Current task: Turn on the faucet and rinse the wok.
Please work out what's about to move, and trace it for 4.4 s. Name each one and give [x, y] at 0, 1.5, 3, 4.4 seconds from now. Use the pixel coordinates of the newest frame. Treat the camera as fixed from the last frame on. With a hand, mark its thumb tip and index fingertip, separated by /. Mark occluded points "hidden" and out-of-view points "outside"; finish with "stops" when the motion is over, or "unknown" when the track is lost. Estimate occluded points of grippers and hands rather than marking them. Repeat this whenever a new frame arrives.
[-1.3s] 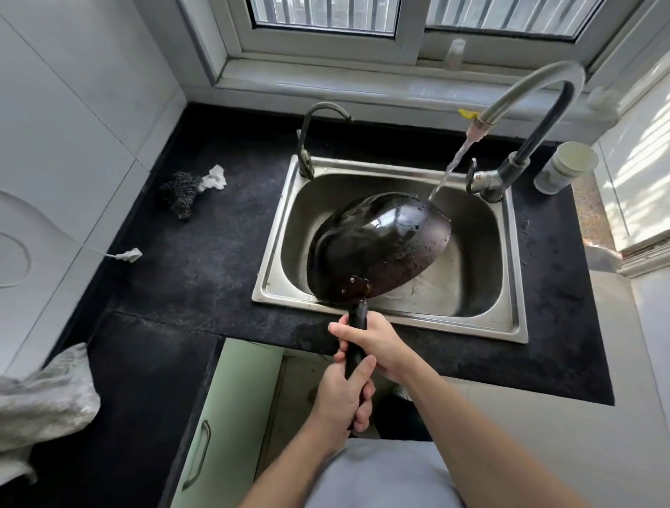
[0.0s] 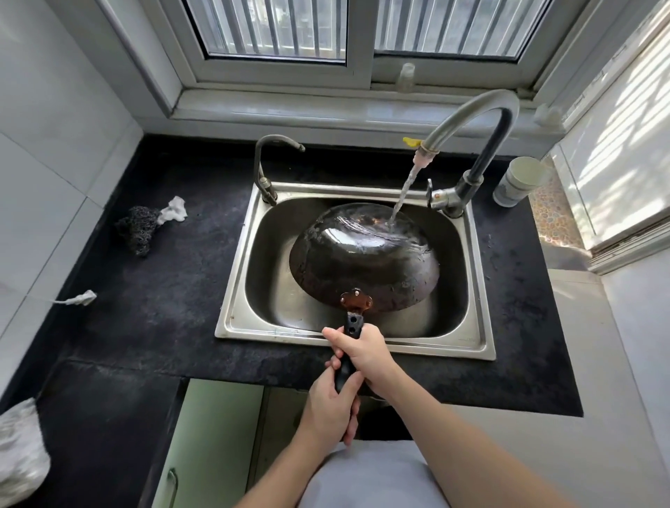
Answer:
dark wok with black handle: [363, 259] [355, 234] [367, 202] [341, 260]
left hand: [356, 375]/[356, 386] [353, 361]/[353, 375] [376, 327]/[371, 336] [305, 382]/[310, 366]
right hand: [324, 332]/[339, 350] [319, 323]/[331, 336] [339, 291]/[354, 298] [300, 353]/[308, 360]

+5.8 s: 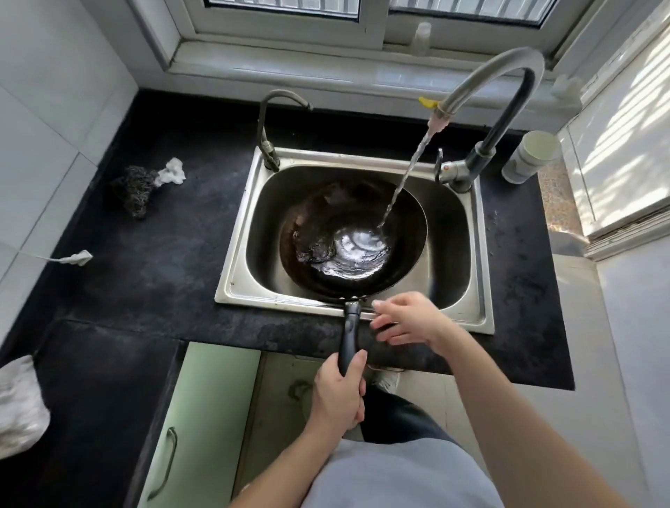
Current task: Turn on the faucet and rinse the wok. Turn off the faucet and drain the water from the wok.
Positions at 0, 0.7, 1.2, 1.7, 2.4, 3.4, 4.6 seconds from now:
dark wok with black handle: [354, 239] [367, 229] [365, 227] [361, 228] [349, 235] [370, 237] [350, 219]
left hand: [361, 354]/[359, 377] [354, 357]/[329, 350] [356, 357]/[329, 345] [362, 359]/[361, 372] [346, 363]/[346, 395] [352, 374]/[350, 396] [341, 362]/[340, 379]
right hand: [373, 304]/[374, 317] [436, 201]/[433, 159] [442, 194]/[440, 154] [367, 309]/[374, 317] [315, 320]/[323, 324] [321, 325]/[335, 329] [306, 317]/[320, 319]

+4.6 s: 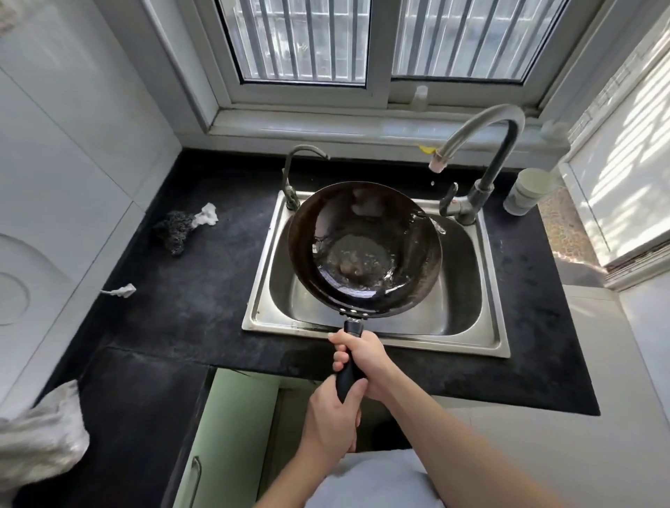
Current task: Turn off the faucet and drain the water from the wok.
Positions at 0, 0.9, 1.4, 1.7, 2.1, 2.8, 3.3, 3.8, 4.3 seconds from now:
dark wok with black handle: [364, 249] [355, 251] [372, 247] [369, 247] [373, 261] [361, 260] [364, 254] [364, 253] [374, 252]
left hand: [361, 382]/[361, 398] [350, 392]/[348, 404] [364, 380]/[360, 385] [378, 383]/[375, 388] [385, 386]/[391, 406] [365, 388]/[379, 418] [362, 392]/[368, 411] [360, 386]/[369, 407] [363, 386]/[370, 409]
right hand: [327, 340]/[340, 341] [315, 344]/[331, 347] [326, 336]/[341, 338] [335, 343]/[353, 344] [348, 361]/[366, 361] [331, 369]/[353, 371] [325, 360]/[343, 365] [330, 358]/[343, 361] [334, 355]/[347, 353]

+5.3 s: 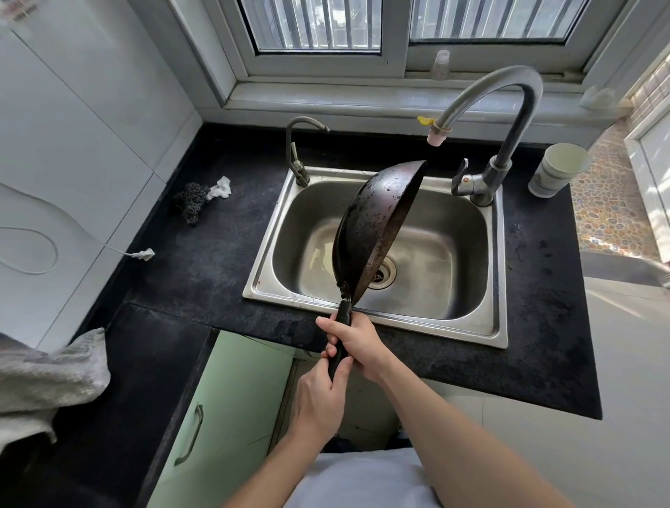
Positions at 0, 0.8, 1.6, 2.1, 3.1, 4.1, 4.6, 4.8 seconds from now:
dark wok with black handle: [375, 228] [383, 230] [367, 227] [362, 229] [348, 246] [344, 234] [311, 260] [275, 295]
left hand: [344, 358]/[344, 364] [350, 357]/[346, 362] [339, 365]/[337, 369] [338, 364]/[339, 389] [332, 367]/[339, 387] [318, 358]/[321, 394] [341, 390]/[358, 422] [335, 424]/[359, 454]
right hand: [317, 323]/[332, 326] [322, 324]/[336, 327] [309, 328]/[325, 331] [311, 325]/[328, 334] [308, 336]/[325, 348] [300, 327]/[314, 338] [305, 367]/[327, 373] [293, 407]/[319, 409]

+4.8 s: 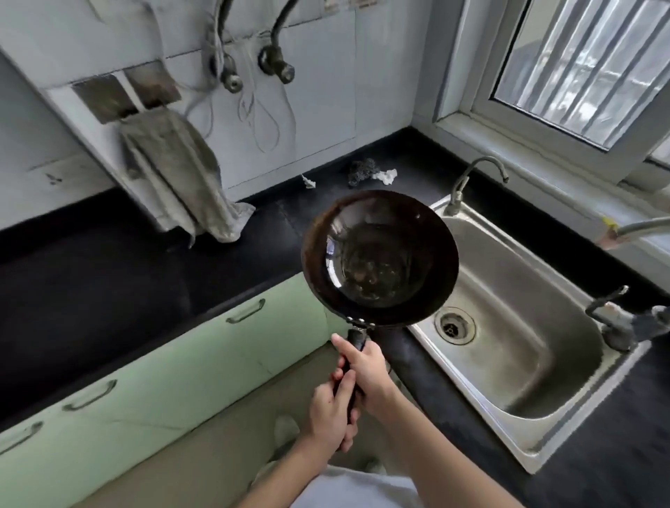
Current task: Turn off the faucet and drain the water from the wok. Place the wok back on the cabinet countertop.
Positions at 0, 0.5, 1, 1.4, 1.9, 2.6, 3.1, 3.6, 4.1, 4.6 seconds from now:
dark wok with black handle: [380, 259] [211, 318] outside outside outside outside hidden hidden hidden hidden
left hand: [351, 375]/[351, 408] [228, 466]/[242, 507] outside outside outside outside unknown
right hand: [332, 341]/[347, 357] [205, 440]/[222, 445] outside outside outside outside unknown

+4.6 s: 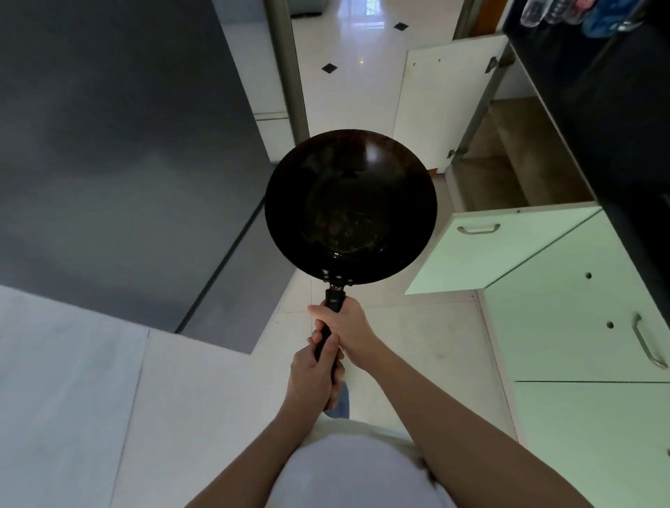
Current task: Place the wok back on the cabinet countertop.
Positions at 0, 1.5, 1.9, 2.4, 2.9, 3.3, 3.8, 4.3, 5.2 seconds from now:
dark wok with black handle: [351, 207] [485, 14] [549, 13] outside outside outside outside outside outside
left hand: [332, 337]/[339, 364] [419, 80]/[415, 94] [467, 64]/[457, 77] [523, 33]/[507, 39] [561, 42]/[542, 48] [594, 38]/[571, 46] [619, 37]/[600, 45] [616, 46]/[599, 53] [616, 43]/[602, 56]
right hand: [311, 313]/[322, 324] [413, 75]/[416, 78] [464, 59]/[464, 68] [530, 36]/[524, 38] [568, 47]/[566, 45] [594, 45]/[593, 45] [616, 42]/[614, 40] [612, 50]/[612, 47] [610, 53]/[605, 68]

